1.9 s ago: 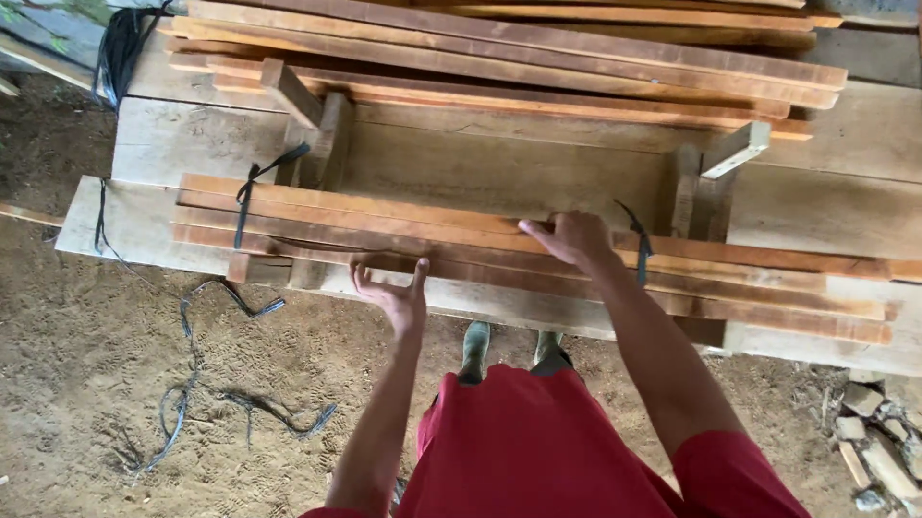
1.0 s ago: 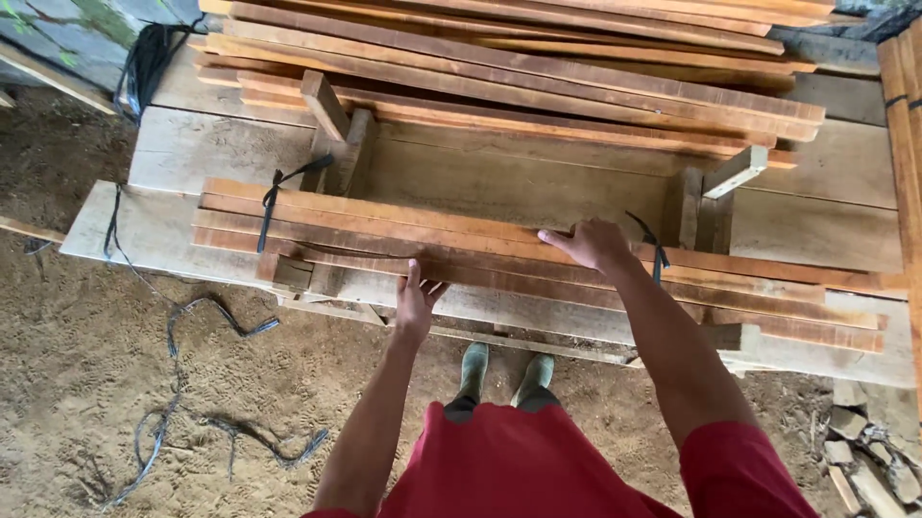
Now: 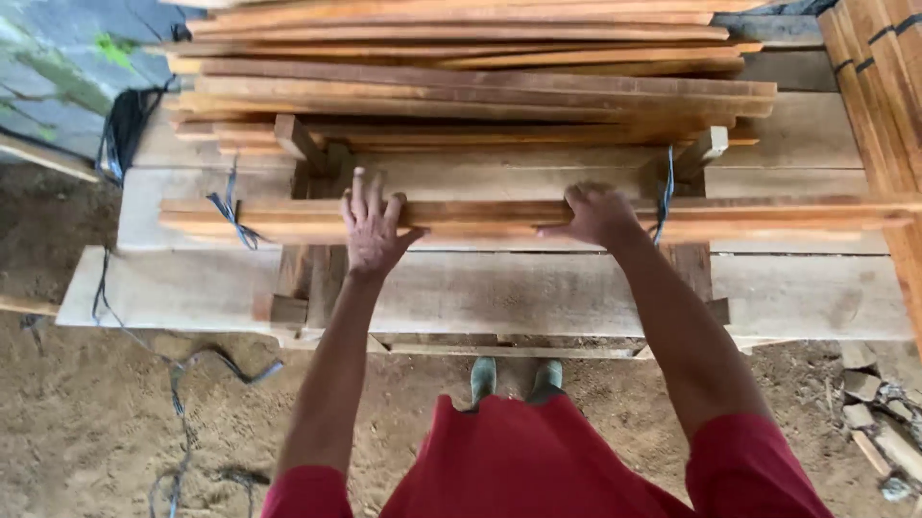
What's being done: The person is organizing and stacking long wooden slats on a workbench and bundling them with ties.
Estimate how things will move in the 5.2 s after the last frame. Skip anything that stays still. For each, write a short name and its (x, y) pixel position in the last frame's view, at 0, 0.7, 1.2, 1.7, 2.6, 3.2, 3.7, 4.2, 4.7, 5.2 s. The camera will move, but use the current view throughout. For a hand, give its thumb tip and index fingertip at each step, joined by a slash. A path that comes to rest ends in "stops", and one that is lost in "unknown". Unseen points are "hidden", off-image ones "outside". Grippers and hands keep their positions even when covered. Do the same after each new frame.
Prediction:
tied bundle of wooden slats: (526, 219) (516, 215) (515, 225) (524, 223) (505, 207) (497, 259) (496, 255) (507, 226) (516, 220) (517, 242)
left hand: (422, 227)/(400, 197) (422, 231)/(406, 177) (389, 239)/(413, 199) (400, 241)/(397, 206) (394, 228)/(376, 197) (392, 260)/(382, 242) (397, 253)/(384, 212) (409, 249)/(412, 205) (392, 240)/(410, 202) (396, 256)/(393, 216)
right hand: (541, 229)/(566, 194) (530, 237)/(554, 188) (571, 250)/(560, 208) (568, 245)/(584, 211) (553, 234)/(569, 206) (584, 275)/(587, 244) (548, 262)/(564, 213) (567, 250)/(562, 203) (571, 250)/(562, 201) (569, 262)/(583, 229)

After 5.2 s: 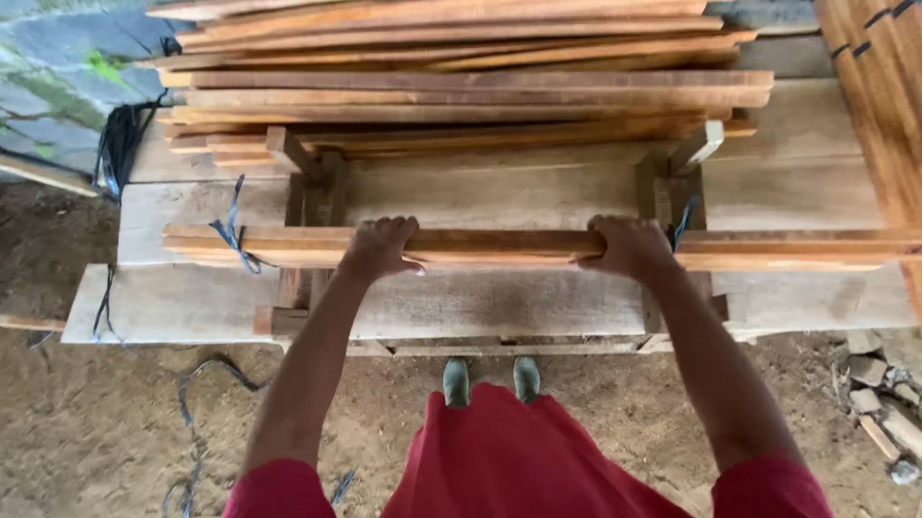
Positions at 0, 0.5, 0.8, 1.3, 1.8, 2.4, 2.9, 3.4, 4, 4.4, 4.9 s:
tied bundle of wooden slats: (533, 248) (513, 227) (513, 231) (511, 239) (515, 244) (521, 222) (504, 221) (513, 219) (608, 162) (723, 169) outside
left hand: (414, 268)/(409, 228) (401, 246)/(386, 217) (413, 259)/(398, 224) (408, 260)/(389, 234) (416, 258)/(395, 226) (432, 235)/(415, 203) (452, 271)/(447, 264) (423, 237)/(428, 241) (496, 196)/(488, 176) (594, 165)/(590, 140) (826, 138)/(806, 124)
right hand: (585, 264)/(596, 232) (584, 246)/(607, 215) (565, 253)/(583, 226) (565, 258)/(582, 231) (560, 253)/(578, 220) (551, 221)/(570, 191) (543, 185)/(562, 192) (530, 186)/(563, 200) (720, 169)/(778, 143) (854, 206)/(919, 220) outside

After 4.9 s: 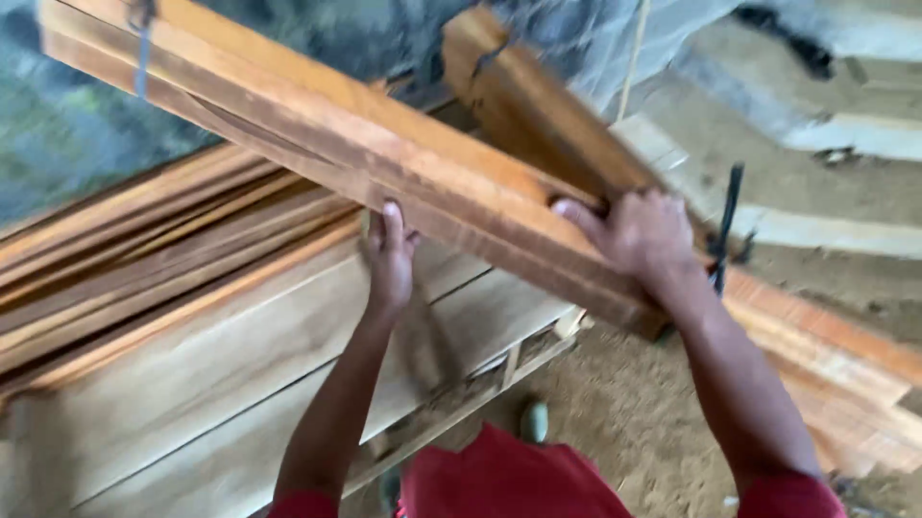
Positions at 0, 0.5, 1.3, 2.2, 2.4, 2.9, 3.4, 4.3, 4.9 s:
tied bundle of wooden slats: (487, 209) (603, 153) (643, 158) (664, 136) (673, 128) (504, 90) stops
left hand: (388, 206)/(386, 190) (516, 147)/(502, 147) (576, 136)/(550, 129) (595, 157)/(593, 123) (594, 172)/(597, 145) (527, 187)/(518, 152) (375, 268)/(353, 241) (275, 366)/(237, 347) (189, 319)/(141, 305)
right hand: (553, 205)/(612, 226) (655, 168)/(682, 202) (642, 184)/(666, 136) (620, 179)/(630, 132) (627, 145)/(631, 129) (557, 155)/(562, 116) (421, 205)/(417, 155) (365, 262)/(353, 228) (352, 184)/(341, 153)

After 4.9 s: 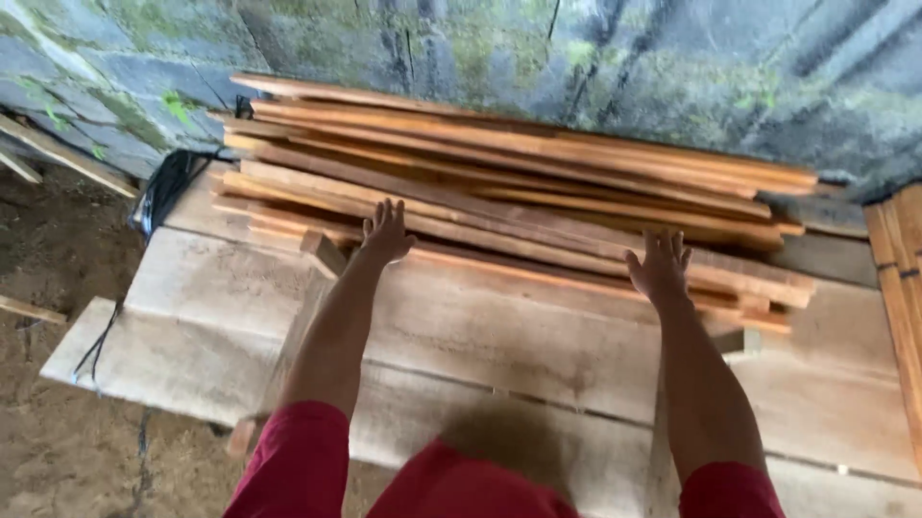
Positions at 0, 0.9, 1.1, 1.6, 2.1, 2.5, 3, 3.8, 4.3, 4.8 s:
long orange wooden slat: (533, 141) (528, 177) (539, 188) (532, 215) (528, 310) (547, 366) (544, 370) (515, 374) (518, 385) (514, 384)
left hand: (415, 240)/(398, 204) (428, 192)/(417, 160) (421, 190)/(416, 177) (404, 203)/(397, 187) (383, 276)/(373, 256) (399, 332)/(387, 310) (398, 346)/(386, 327) (401, 338)/(402, 323) (400, 346)/(400, 320) (400, 351)/(394, 335)
right hand: (627, 258)/(643, 228) (590, 208)/(605, 176) (601, 213)/(608, 191) (624, 230)/(634, 223) (647, 329)/(668, 307) (613, 374)/(647, 360) (601, 382)/(633, 375) (599, 379)/(607, 374) (605, 395)/(619, 369) (602, 395)/(612, 376)

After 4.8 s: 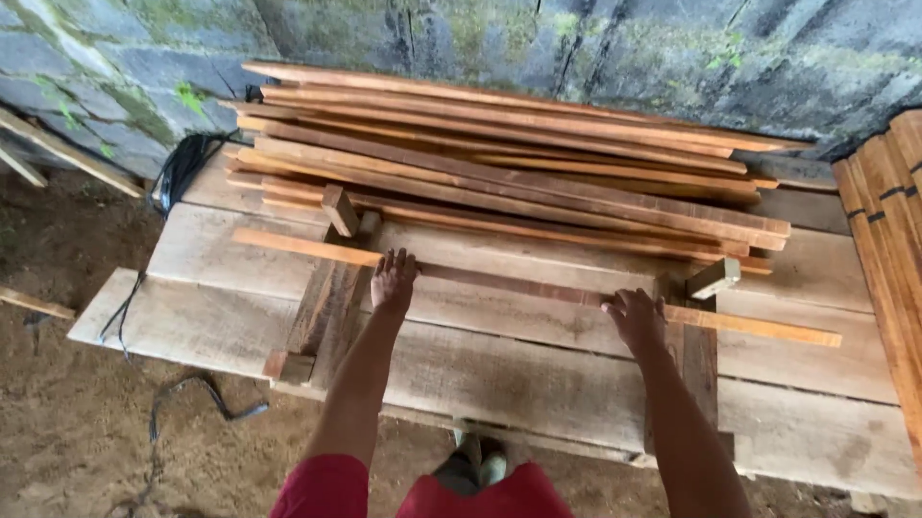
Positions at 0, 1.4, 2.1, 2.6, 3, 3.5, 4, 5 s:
long orange wooden slat: (530, 288) (522, 290) (522, 298) (517, 310) (519, 337) (517, 332) (507, 343) (506, 338)
left hand: (417, 274)/(412, 259) (404, 274)/(402, 265) (397, 285)/(395, 279) (390, 300)/(394, 289) (400, 319)/(402, 306) (391, 321)/(392, 316) (385, 331)/(386, 325) (385, 336)/(382, 325)
right hand: (608, 310)/(618, 294) (604, 316)/(610, 297) (602, 319)/(607, 299) (604, 335)/(606, 322) (601, 357)/(607, 344) (603, 351)/(609, 345) (584, 367)/(597, 357) (583, 369)/(592, 362)

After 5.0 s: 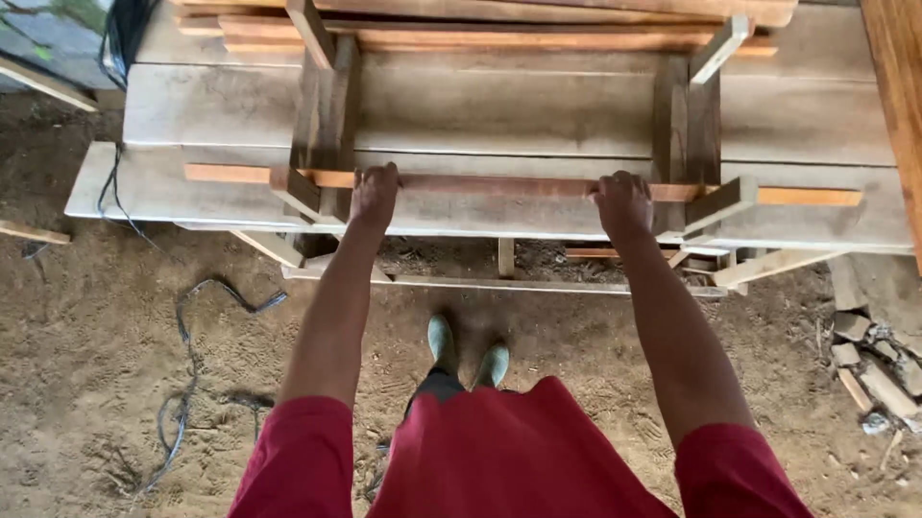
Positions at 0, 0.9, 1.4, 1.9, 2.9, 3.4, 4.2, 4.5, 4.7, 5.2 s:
long brown-faced wooden slat: outside outside outside outside outside (511, 54) (510, 76) (513, 91) (516, 97) (514, 90)
left hand: (399, 192)/(395, 180) (413, 164)/(394, 169) (401, 95)/(395, 94) (410, 21)/outside outside (409, 45)/(393, 24) (418, 57)/(409, 44) (417, 76)/(406, 55) (416, 82)/(413, 63) (414, 90)/(409, 64)
right hand: (595, 199)/(605, 190) (586, 170)/(610, 184) (611, 93)/(622, 95) (605, 15)/outside outside (595, 61)/(627, 41) (592, 77)/(604, 69) (596, 88)/(606, 72) (599, 92)/(608, 77) (614, 105)/(617, 75)

